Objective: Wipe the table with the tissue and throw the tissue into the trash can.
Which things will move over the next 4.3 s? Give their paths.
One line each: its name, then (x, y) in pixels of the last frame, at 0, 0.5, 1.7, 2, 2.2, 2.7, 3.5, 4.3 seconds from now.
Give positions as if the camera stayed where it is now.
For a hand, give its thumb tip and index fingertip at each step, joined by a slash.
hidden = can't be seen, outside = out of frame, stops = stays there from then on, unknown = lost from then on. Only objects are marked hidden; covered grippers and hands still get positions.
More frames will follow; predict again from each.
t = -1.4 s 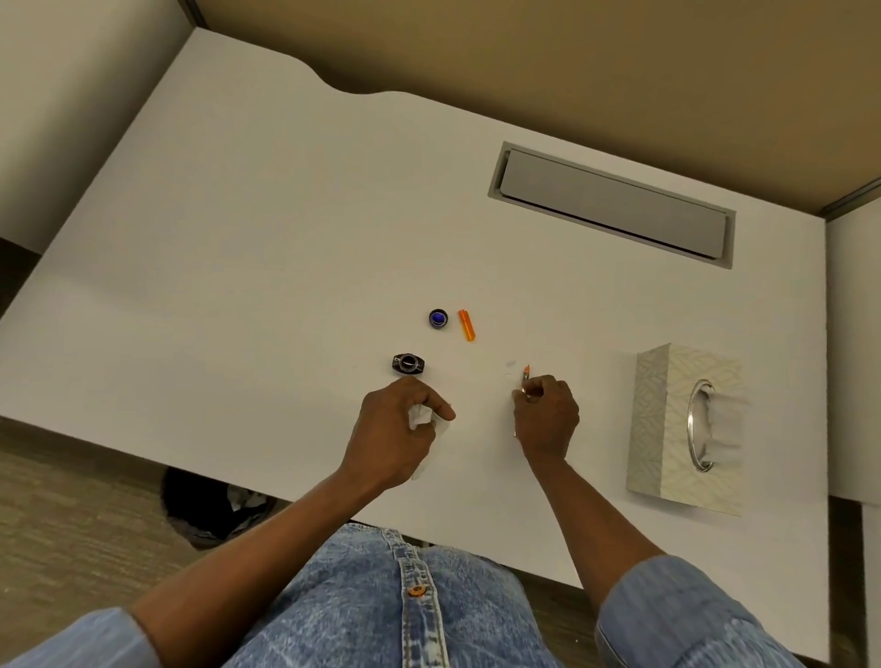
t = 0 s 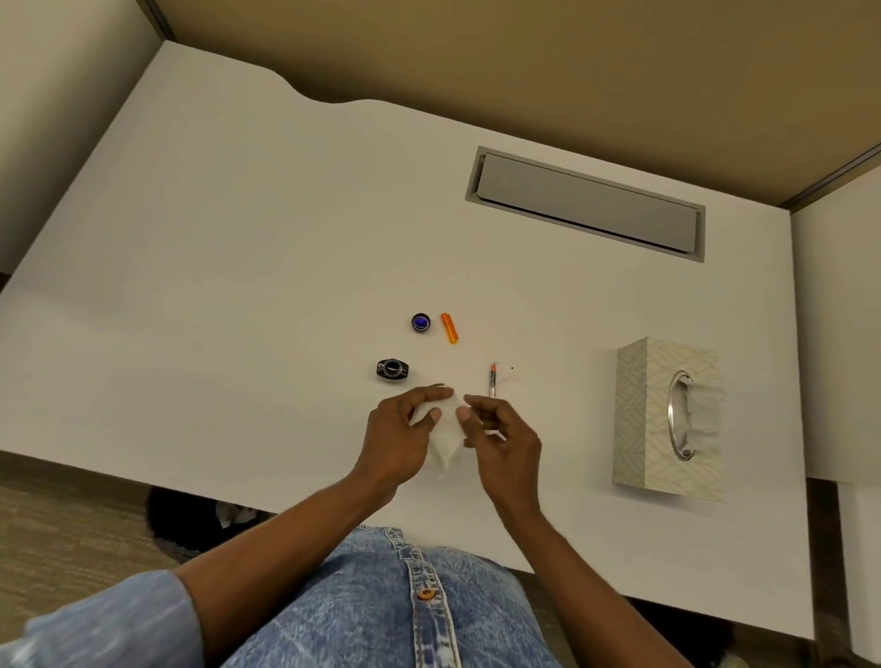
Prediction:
white tissue: (445, 428) (530, 417) (525, 379) (519, 373) (515, 373) (522, 370) (528, 376) (388, 433)
left hand: (434, 412)/(450, 392) (508, 427)/(495, 412) (453, 455)/(430, 444) (450, 452)/(432, 445) (449, 452)/(431, 443) (450, 451)/(432, 443) (450, 452)/(432, 441) (366, 393)/(394, 421)
right hand: (465, 411)/(470, 400) (523, 413)/(529, 396) (533, 380)/(532, 358) (535, 390)/(520, 377) (533, 377)/(520, 372) (536, 385)/(516, 371) (528, 378)/(517, 370) (398, 421)/(388, 411)

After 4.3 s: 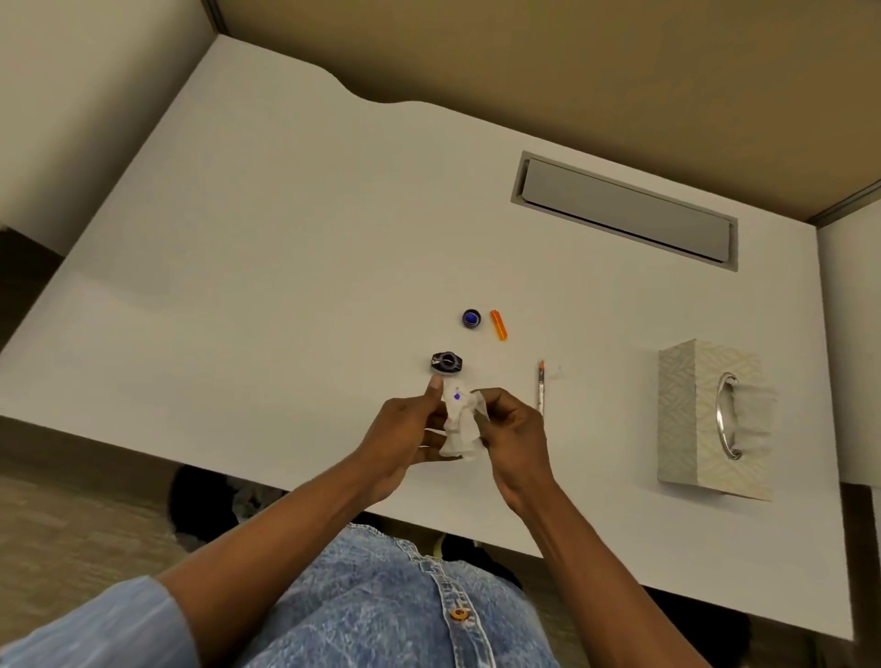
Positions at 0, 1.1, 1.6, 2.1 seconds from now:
white tissue: (461, 421) (372, 494) (267, 615) (172, 577)
left hand: (441, 380)/(464, 410) (368, 495)/(361, 487) (262, 621)/(248, 618) outside
right hand: (468, 411)/(463, 399) (377, 486)/(374, 471) (268, 613)/(258, 604) (177, 570)/(167, 570)

